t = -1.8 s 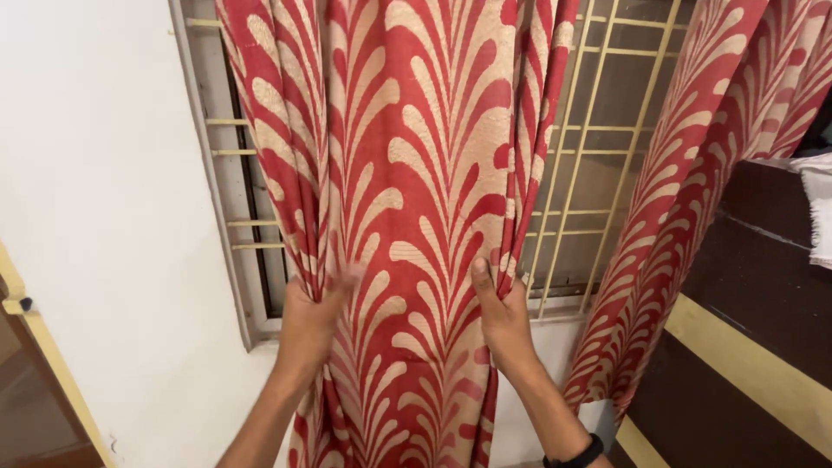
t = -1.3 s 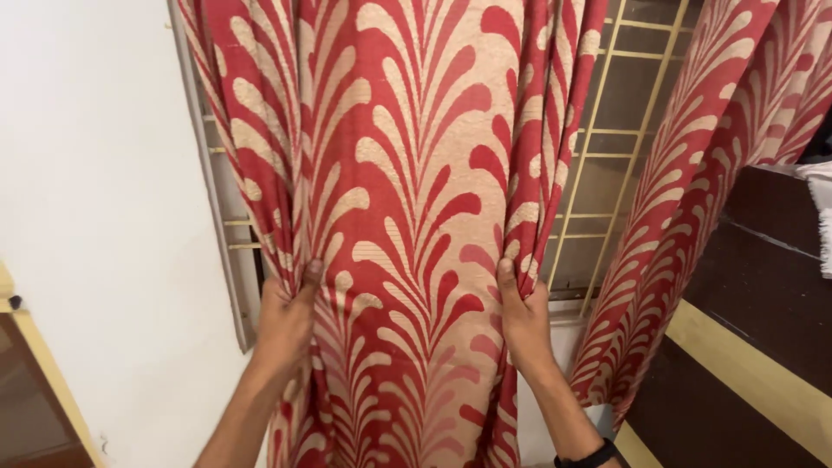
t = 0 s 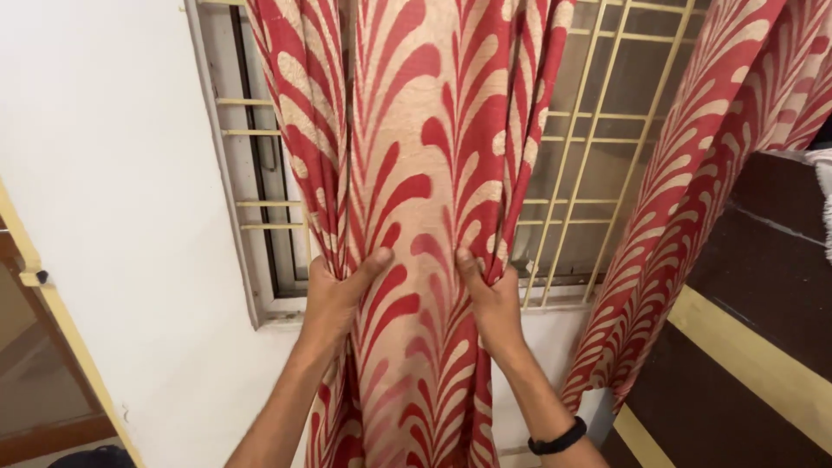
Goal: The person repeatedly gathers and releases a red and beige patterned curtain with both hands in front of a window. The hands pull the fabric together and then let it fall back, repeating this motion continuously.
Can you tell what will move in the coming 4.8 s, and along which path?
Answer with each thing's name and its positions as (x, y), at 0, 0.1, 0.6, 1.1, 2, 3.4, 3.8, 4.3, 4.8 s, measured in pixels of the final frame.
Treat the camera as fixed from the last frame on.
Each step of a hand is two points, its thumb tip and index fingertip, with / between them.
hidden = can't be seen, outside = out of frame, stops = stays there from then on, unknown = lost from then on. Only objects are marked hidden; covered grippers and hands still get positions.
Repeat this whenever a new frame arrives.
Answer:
left hand: (385, 252)/(382, 240) (375, 249)/(378, 242) (384, 243)/(388, 273) (374, 250)/(363, 284) (335, 251)/(331, 272) (349, 242)/(360, 252) (350, 231)/(359, 263) (353, 225)/(370, 226) (381, 247)/(384, 256)
right hand: (463, 255)/(455, 268) (470, 251)/(466, 273) (467, 250)/(450, 274) (496, 251)/(471, 274) (526, 250)/(502, 282) (488, 241)/(477, 275) (520, 246)/(494, 272) (479, 236)/(470, 276) (487, 209)/(507, 205)

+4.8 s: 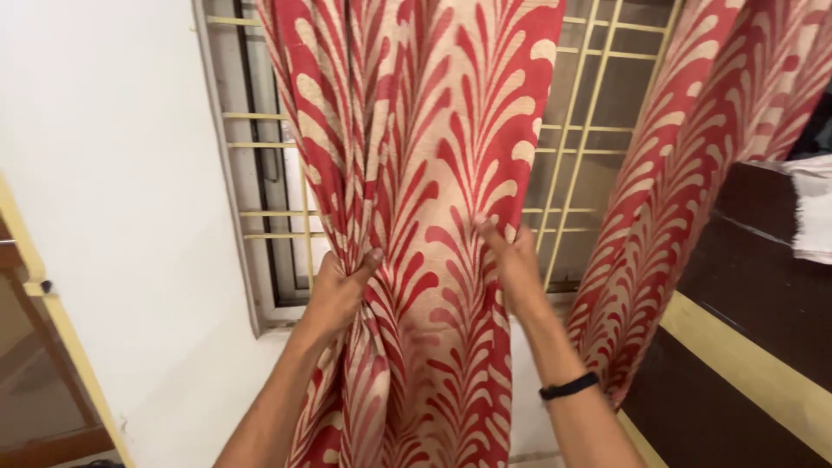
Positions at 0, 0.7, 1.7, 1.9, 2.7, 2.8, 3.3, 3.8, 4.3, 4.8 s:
red and beige patterned curtain: (413, 221) (394, 225) (396, 222) (388, 220) (401, 235) (404, 243) (414, 233) (416, 230) (415, 237) (407, 237)
left hand: (379, 253)/(383, 262) (387, 245)/(400, 244) (392, 251)/(401, 263) (382, 254)/(384, 267) (373, 255)/(382, 264) (375, 261)/(383, 264) (365, 264)/(364, 264) (404, 266)/(411, 259) (352, 268)/(366, 274) (348, 281)/(350, 281)
right hand: (483, 216)/(502, 212) (416, 245)/(409, 234) (406, 249)/(402, 277) (417, 255)/(413, 274) (424, 266)/(420, 269) (433, 271)/(430, 277) (491, 256)/(473, 238) (427, 270)/(427, 253) (511, 258)/(496, 246) (469, 293)/(482, 257)

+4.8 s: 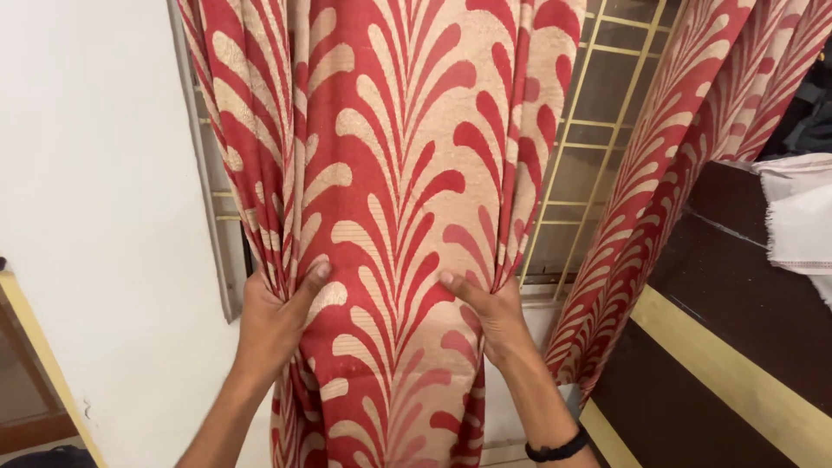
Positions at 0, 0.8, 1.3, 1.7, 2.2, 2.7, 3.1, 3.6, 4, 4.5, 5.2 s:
red and beige patterned curtain: (387, 221) (383, 213) (388, 214) (397, 224) (398, 221) (395, 229) (415, 229) (406, 223) (410, 220) (410, 214) (395, 219)
left hand: (324, 263)/(327, 264) (315, 263)/(322, 261) (373, 262)/(379, 252) (333, 273)/(330, 293) (342, 268)/(342, 277) (359, 264)/(366, 255) (388, 253)/(391, 249) (378, 261)/(390, 282) (370, 266)/(375, 275) (389, 272)/(394, 269) (335, 214)/(329, 206)
right hand: (448, 278)/(462, 244) (458, 262)/(457, 248) (393, 272)/(405, 240) (463, 261)/(464, 248) (454, 279)/(453, 271) (464, 265)/(451, 247) (426, 263)/(436, 235) (420, 261)/(430, 237) (413, 282)/(439, 240) (400, 269)/(411, 240) (448, 262)/(445, 239)

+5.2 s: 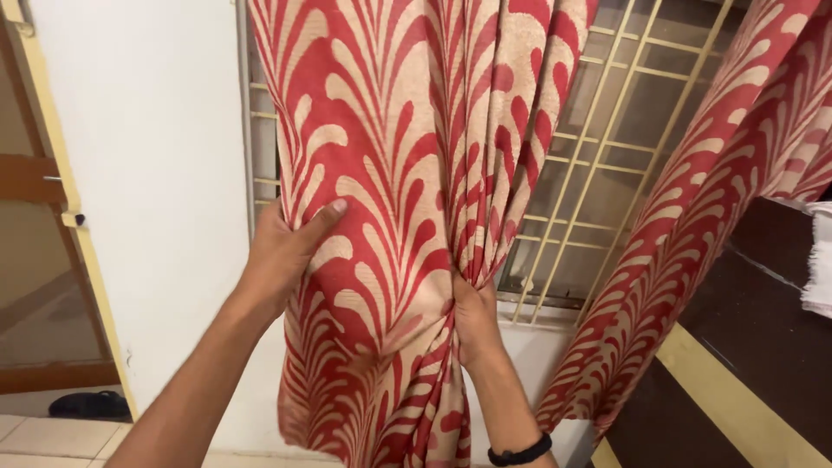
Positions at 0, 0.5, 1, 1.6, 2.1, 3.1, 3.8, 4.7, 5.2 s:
red and beige patterned curtain: (403, 221) (431, 200) (404, 219) (395, 216) (393, 222) (400, 208) (389, 208) (397, 221) (398, 211)
left hand: (342, 207)/(342, 201) (360, 230)/(365, 246) (353, 247)/(358, 250) (337, 250)/(342, 267) (339, 250)/(350, 267) (304, 242)/(327, 251) (305, 239)/(321, 238) (330, 240)/(341, 242) (369, 257)/(371, 253)
right hand: (451, 269)/(454, 249) (453, 266)/(468, 264) (441, 247)/(434, 261) (437, 251)/(427, 261) (437, 252)/(435, 246) (468, 260)/(463, 269) (456, 266)/(447, 280) (478, 255)/(477, 245) (436, 267)/(434, 295)

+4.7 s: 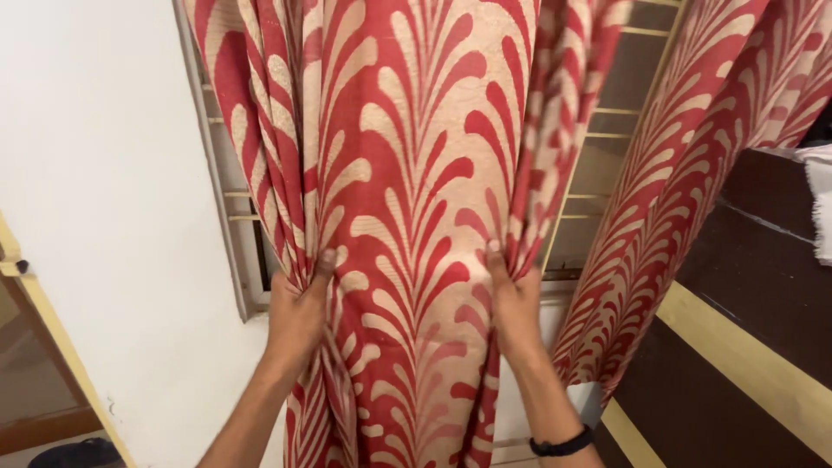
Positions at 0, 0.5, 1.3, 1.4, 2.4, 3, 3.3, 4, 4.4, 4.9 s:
red and beige patterned curtain: (403, 221) (400, 210) (398, 207) (399, 209) (415, 198) (462, 233) (408, 226) (430, 215) (408, 198) (421, 211)
left hand: (335, 253)/(343, 253) (382, 267)/(380, 261) (340, 254)/(358, 260) (358, 263)/(354, 263) (391, 267)/(383, 257) (389, 268)/(375, 241) (397, 258)/(405, 260) (365, 256)/(370, 241) (402, 232)/(375, 186) (436, 229)/(428, 209)
right hand: (495, 246)/(489, 234) (447, 262)/(447, 292) (480, 260)/(468, 283) (498, 260)/(490, 296) (500, 264)/(485, 300) (561, 279)/(555, 317) (456, 273)/(451, 261) (524, 270)/(529, 275) (462, 231)/(457, 210) (427, 253)/(420, 244)

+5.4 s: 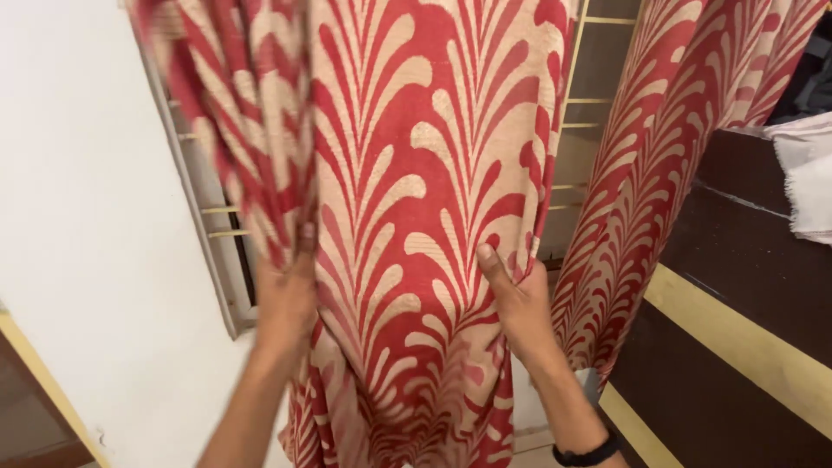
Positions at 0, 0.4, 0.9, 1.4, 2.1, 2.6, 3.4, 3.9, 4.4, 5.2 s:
red and beige patterned curtain: (397, 221) (381, 216) (384, 199) (381, 193) (363, 190) (382, 201) (372, 193) (389, 197) (374, 204) (379, 209)
left hand: (308, 223)/(299, 197) (335, 233)/(342, 233) (352, 226)/(349, 213) (320, 222)/(314, 201) (333, 227)/(333, 226) (361, 231)/(366, 230) (373, 234)/(373, 231) (358, 230)/(353, 221) (324, 233)/(331, 242) (318, 244)/(321, 235)
right hand: (485, 250)/(472, 246) (446, 241)/(448, 274) (453, 236)/(442, 267) (487, 231)/(459, 248) (440, 254)/(427, 282) (415, 201)/(427, 194) (400, 212)/(405, 245) (474, 203)/(457, 209) (424, 240)/(437, 222) (474, 230)/(520, 238)

